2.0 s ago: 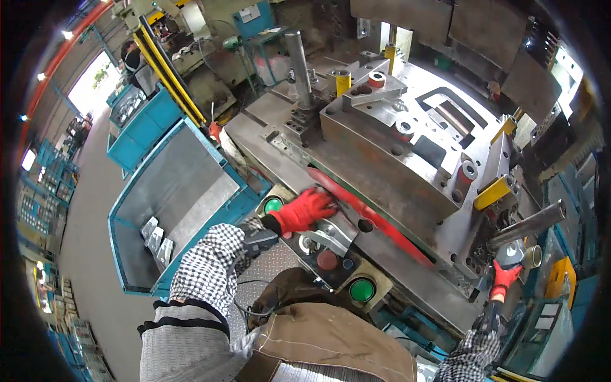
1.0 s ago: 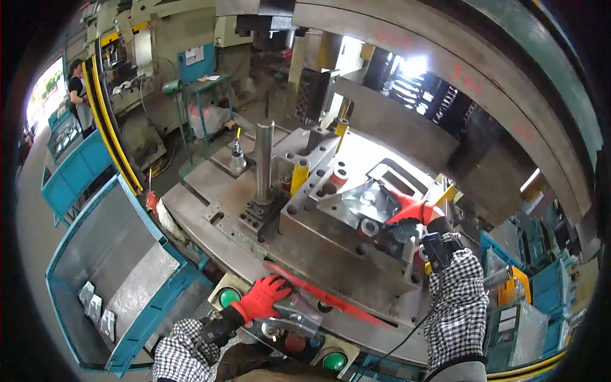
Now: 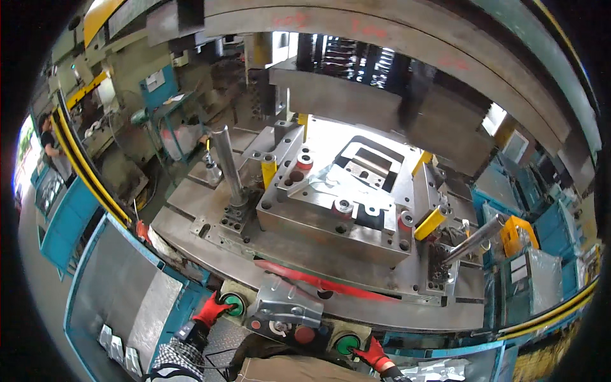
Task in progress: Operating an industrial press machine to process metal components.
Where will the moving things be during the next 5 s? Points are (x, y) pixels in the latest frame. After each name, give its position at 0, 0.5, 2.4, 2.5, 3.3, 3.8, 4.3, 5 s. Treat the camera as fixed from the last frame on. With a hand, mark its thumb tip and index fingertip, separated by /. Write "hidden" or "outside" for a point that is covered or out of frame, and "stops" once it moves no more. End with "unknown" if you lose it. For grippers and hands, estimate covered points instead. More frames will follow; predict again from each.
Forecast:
stamped metal bracket: (346, 188) (346, 188) (376, 168) (372, 167) (293, 298) (294, 306) (300, 304) (301, 307)
stamped metal bracket: hidden (450, 274) (450, 274) (450, 274) (461, 284) (467, 290) (368, 201) (345, 180)
left hand: (230, 304)/(224, 288) (230, 303)/(224, 289) (370, 200)/(388, 150) (374, 202)/(391, 141) (301, 323)/(322, 297) (277, 316)/(294, 291) (283, 313)/(297, 288) (284, 315)/(297, 289)
right hand: (350, 352)/(364, 335) (344, 346)/(368, 334) (435, 328)/(446, 320) (440, 317)/(454, 309) (449, 262)/(458, 251) (470, 314)/(479, 293) (386, 248)/(388, 185) (346, 185)/(354, 160)

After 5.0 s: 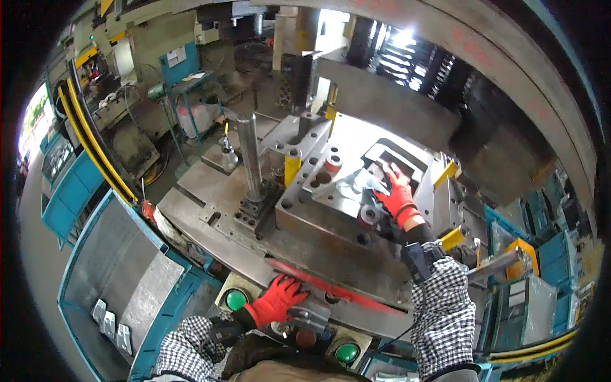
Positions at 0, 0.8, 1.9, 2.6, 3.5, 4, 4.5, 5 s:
stamped metal bracket: (307, 310) (294, 306) (294, 306) (294, 306) hidden hidden hidden hidden
stamped metal bracket: (368, 185) (362, 188) hidden (377, 203) (305, 312) (288, 300) stops
stamped metal bracket: hidden (459, 293) (459, 293) (459, 293) hidden hidden (462, 318) (337, 329)
left hand: (289, 317)/(306, 293) (234, 299)/(228, 283) (228, 295)/(224, 282) (377, 215)/(397, 190) (324, 352)/(357, 326) (299, 329)/(327, 309) (279, 312)/(290, 280) (294, 327)/(306, 305)
right hand: (370, 192)/(382, 167) (343, 349)/(367, 338) (340, 348)/(363, 339) (356, 375)/(363, 367) (446, 286)/(464, 274) (447, 285)/(466, 270) (465, 341)/(472, 318) (384, 314)/(391, 297)

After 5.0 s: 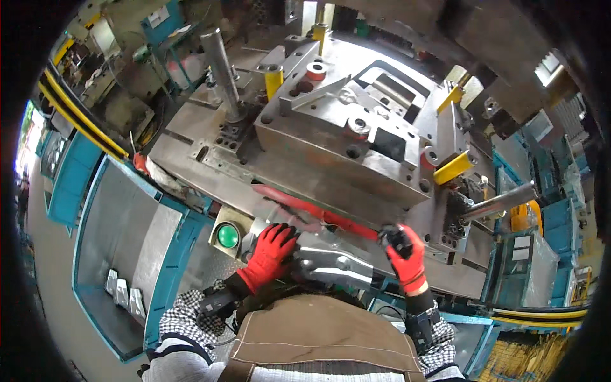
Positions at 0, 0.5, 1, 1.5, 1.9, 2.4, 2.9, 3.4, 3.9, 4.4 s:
stamped metal bracket: (286, 234) (273, 226) (286, 235) stops
stamped metal bracket: (332, 265) (322, 264) (358, 248) (361, 107) (355, 108) (363, 115) stops
left hand: (286, 263)/(297, 236) (295, 252)/(301, 229) (264, 236)/(253, 204) (239, 244)/(222, 217) (224, 244)/(209, 221) (221, 233)/(215, 217) (224, 237)/(217, 223) (225, 234)/(219, 221) (223, 232)/(220, 218) (384, 132)/(412, 97)
right hand: (382, 248)/(390, 227) (336, 291)/(347, 247) (376, 290)/(385, 218) (384, 127)/(380, 93) (365, 115)/(373, 98) (371, 305)/(373, 292) (336, 293)/(359, 285) (339, 290)/(361, 284) (338, 291)/(360, 284) (348, 300)/(358, 289)

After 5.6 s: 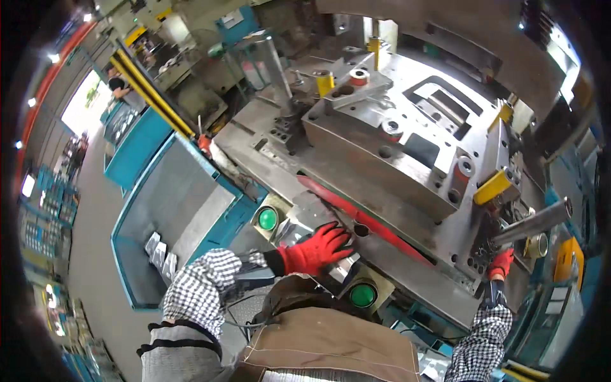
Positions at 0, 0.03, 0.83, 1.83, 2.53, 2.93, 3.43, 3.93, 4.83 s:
stamped metal bracket: (320, 241) (321, 239) (320, 228) (319, 228) (315, 232) stops
stamped metal bracket: hidden hidden (484, 265) (399, 110) (402, 117) (402, 117) (402, 117) (402, 117) (409, 129)
left hand: (324, 275)/(351, 249) (324, 273)/(350, 247) (296, 232)/(292, 190) (296, 234)/(292, 191) (264, 225)/(261, 209) (263, 226)/(259, 211) (263, 224)/(259, 212) (256, 207)/(261, 199) (418, 136)/(449, 111)
right hand: (500, 254)/(511, 248) (497, 253)/(510, 246) (470, 300)/(514, 253) (403, 114)/(419, 99) (359, 296)/(388, 292) (359, 295)/(388, 292) (359, 294)/(387, 291) (357, 292)/(386, 290) (414, 355)/(416, 350)

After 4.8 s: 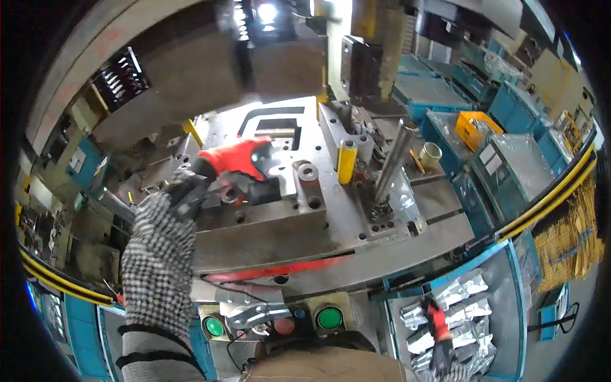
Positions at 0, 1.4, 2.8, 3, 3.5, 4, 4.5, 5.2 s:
stamped metal bracket: (250, 177) (261, 306) (247, 300) (252, 303) stops
stamped metal bracket: (405, 201) (438, 197) (242, 170) stops
left hand: (256, 179)/(267, 138) (252, 319)/(247, 288) (227, 317)/(208, 292) (207, 315)/(187, 301) (217, 325)/(204, 314) (217, 324)/(203, 315) (215, 325)/(200, 314) (256, 183)/(264, 148)
right hand: (421, 308)/(419, 304) (442, 222)/(455, 196) (280, 253)/(268, 224) (354, 307)/(344, 288) (337, 313)/(352, 293) (339, 309)/(350, 291) (335, 312)/(350, 293) (363, 321)/(365, 311)

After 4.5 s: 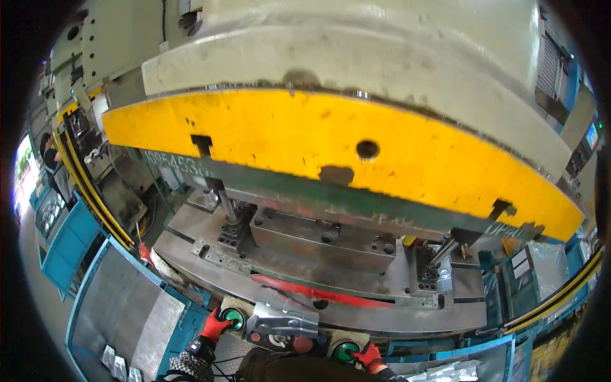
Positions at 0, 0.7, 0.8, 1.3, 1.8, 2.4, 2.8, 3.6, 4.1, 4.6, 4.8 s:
stamped metal bracket: (330, 202) (330, 202) (340, 209) (316, 189) (288, 323) (289, 311) (290, 313) (291, 315) (285, 319) stops
stamped metal bracket: (444, 274) (444, 274) (444, 274) (444, 274) (467, 267) (492, 258) (398, 256) (329, 198) (335, 203) stops
left hand: (231, 319)/(220, 304) (344, 218)/(359, 193) (339, 220)/(355, 201) (336, 222)/(333, 158) (305, 349)/(324, 319) (271, 325)/(270, 289) (273, 323)/(261, 288) (273, 326)/(262, 288) (222, 321)/(222, 307) (229, 317)/(222, 303) (232, 319)/(222, 303)
right hand: (346, 352)/(365, 342) (367, 369)/(371, 361) (378, 376)/(378, 370) (446, 300)/(460, 290) (437, 268)/(448, 255) (475, 285)/(490, 273) (400, 293)/(410, 230) (333, 199)/(344, 176) (346, 359)/(361, 351) stops

